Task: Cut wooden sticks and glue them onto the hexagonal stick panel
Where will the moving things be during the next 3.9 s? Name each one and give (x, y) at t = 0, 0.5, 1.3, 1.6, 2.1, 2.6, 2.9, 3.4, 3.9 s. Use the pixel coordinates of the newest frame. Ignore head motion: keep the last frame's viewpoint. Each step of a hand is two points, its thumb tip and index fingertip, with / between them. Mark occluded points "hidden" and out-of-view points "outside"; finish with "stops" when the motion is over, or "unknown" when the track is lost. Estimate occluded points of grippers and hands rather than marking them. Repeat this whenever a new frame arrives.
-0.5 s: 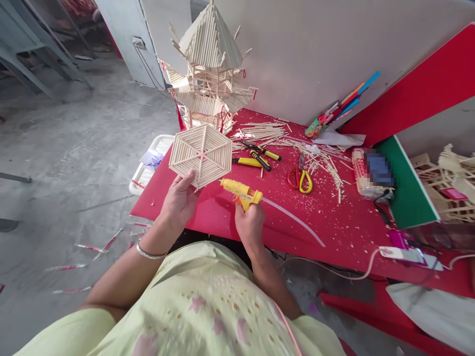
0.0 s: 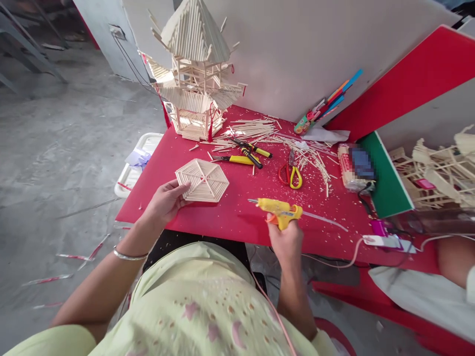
hexagonal stick panel: (203, 181) (215, 186) stops
yellow hot glue gun: (280, 210) (274, 197) (277, 201) stops
thin wooden stick: hidden hidden hidden hidden (231, 154) (222, 170) (219, 171) stops
left hand: (192, 183)/(192, 180) (185, 179)/(183, 180) (198, 154)/(197, 157) (195, 148)/(195, 153) (207, 169)/(207, 172) (207, 167)/(210, 170) (204, 165)/(206, 168) (204, 168)/(204, 171) (204, 167)/(203, 171)
right hand: (269, 215)/(274, 223) (281, 211)/(282, 201) (259, 130)/(256, 134) (267, 126)/(266, 128) (248, 163)/(249, 166) (234, 170)/(233, 176) (248, 165)/(252, 178) (240, 178)/(234, 175) (240, 181)/(232, 178)

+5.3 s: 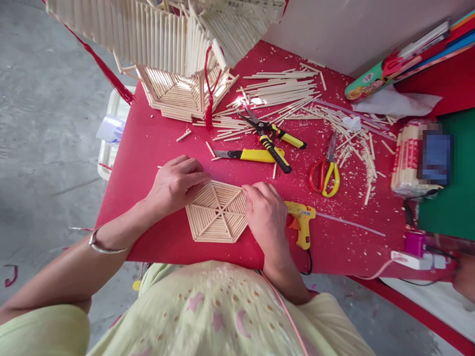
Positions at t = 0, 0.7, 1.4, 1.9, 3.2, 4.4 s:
black and yellow cutting pliers: (271, 136) (271, 136) (271, 136) (271, 136) (278, 134) (269, 178)
thin wooden stick: (221, 184) (222, 183) (221, 183) (221, 183) (243, 144) (265, 156)
left hand: (205, 179)/(211, 180) (205, 178)/(212, 180) (204, 178)/(211, 180) (205, 178)/(211, 180) (237, 171)/(227, 165) (256, 176)/(242, 180)
right hand: (252, 195)/(242, 189) (253, 195)/(242, 188) (253, 196)/(243, 188) (253, 196)/(242, 188) (290, 158)/(299, 131) (274, 210)/(288, 175)

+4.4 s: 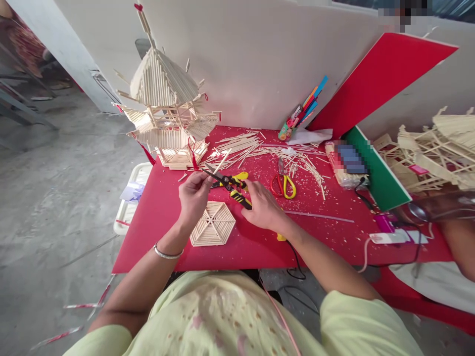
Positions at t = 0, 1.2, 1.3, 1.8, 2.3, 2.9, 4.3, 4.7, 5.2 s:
black and yellow cutting pliers: (235, 187) (236, 195) (240, 192) (239, 204) (232, 211) (218, 201) (199, 189) stops
thin wooden stick: (217, 168) (219, 175) (215, 171) (204, 178) (194, 192) (192, 207) stops
left hand: (214, 177)/(212, 183) (220, 187)/(216, 192) (216, 184)/(214, 188) (203, 183)/(204, 184) (191, 195)/(190, 200) (184, 213)/(186, 217) (186, 215)/(188, 219) (186, 215)/(187, 218) (181, 222)/(189, 215)
right hand: (242, 205)/(242, 181) (247, 212)/(241, 186) (249, 212)/(243, 185) (249, 234)/(233, 221) (245, 232)/(230, 230) (223, 225)/(220, 215) (207, 208)/(200, 196) stops

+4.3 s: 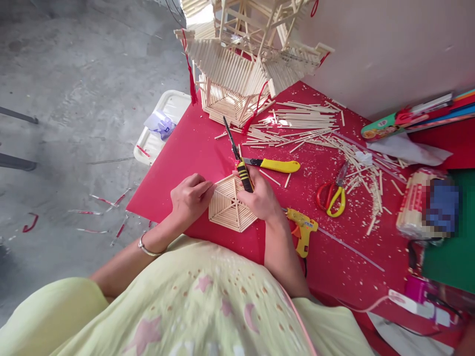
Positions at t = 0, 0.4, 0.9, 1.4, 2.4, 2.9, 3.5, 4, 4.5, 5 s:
black and yellow cutting pliers: (241, 166) (242, 166) (242, 166) (241, 166) (234, 199) (236, 202) (235, 202) (240, 210) (253, 215) (250, 212)
thin wooden stick: (223, 179) (224, 179) (223, 179) (222, 181) (235, 166) (240, 169) (239, 169) (248, 183) (254, 177) (254, 177)
left hand: (212, 186)/(212, 188) (212, 185)/(212, 187) (204, 190)/(214, 185) (206, 189)/(211, 188) (217, 187)/(215, 187) (220, 195)/(218, 194) (218, 198)/(220, 201) (230, 219)/(224, 217) (234, 208)/(227, 210) (237, 152)/(231, 150)
right hand: (240, 191)/(236, 171) (240, 191)/(237, 170) (240, 191)/(237, 172) (240, 192)/(237, 174) (241, 232)/(247, 195) (241, 236)/(248, 196) (240, 233)/(244, 199) (248, 240)/(250, 205) (255, 257)/(246, 220) (257, 255)/(247, 229)

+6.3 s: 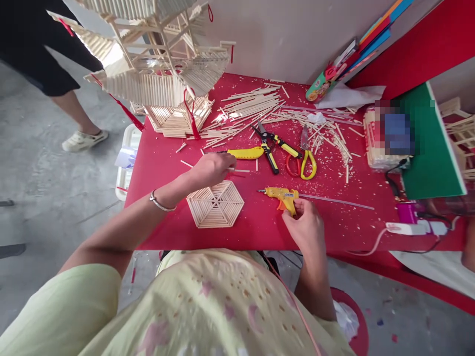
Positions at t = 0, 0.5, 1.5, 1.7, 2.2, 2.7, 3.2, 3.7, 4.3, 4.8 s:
yellow hot glue gun: (283, 197) (289, 201) (237, 174) (237, 174) (239, 173) (250, 175) (258, 177) stops
thin wooden stick: hidden (190, 160) (189, 161) (189, 161) (190, 161) (197, 166) (205, 174) (206, 175) (203, 171) (198, 171)
short wooden stick piece: (240, 170) (204, 162) (202, 163) (202, 163) (204, 163) (212, 165) (223, 173) (226, 178) (223, 177) (222, 178)
left hand: (228, 169)/(233, 171) (208, 166)/(206, 166) (206, 168)/(204, 169) (206, 168)/(203, 169) (208, 168)/(204, 169) (211, 171)/(212, 171) (214, 174)/(218, 176) (214, 176)/(217, 180) (214, 173)/(217, 176) (209, 175)/(212, 179)
right hand: (288, 212)/(294, 202) (287, 213)/(290, 206) (239, 182)/(243, 179) (241, 182)/(244, 179) (244, 180)/(247, 177) (256, 184)/(259, 181) (265, 186)/(266, 185) stops

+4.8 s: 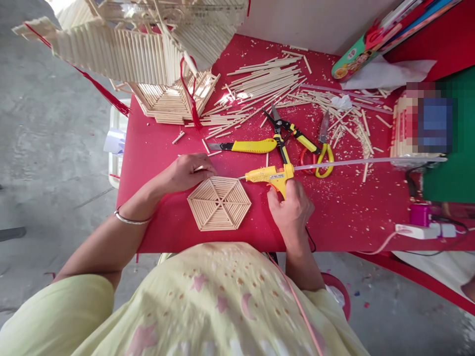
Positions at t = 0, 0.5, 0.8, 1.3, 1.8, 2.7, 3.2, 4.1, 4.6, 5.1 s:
yellow hot glue gun: (272, 176) (272, 175) (269, 176) (280, 177) stops
thin wooden stick: (200, 168) (204, 171) (206, 175) (204, 169) (193, 170) (194, 173) (194, 173) (180, 158) (179, 181) (193, 190)
left hand: (213, 173)/(216, 176) (218, 177)/(223, 176) (216, 178)/(226, 177) (218, 173)/(224, 173) (209, 173)/(216, 175) (206, 174)/(214, 180) (203, 174)/(213, 180) (191, 166)/(196, 163) (188, 187)/(186, 186) (198, 189)/(185, 194)
right hand: (275, 188)/(280, 185) (273, 187)/(281, 183) (265, 187)/(277, 185) (282, 190)/(286, 183) (238, 196)/(231, 182) (229, 193)/(225, 178) (233, 191)/(232, 176) (238, 193)/(236, 176) (290, 210)/(295, 196) (288, 202)/(294, 189)

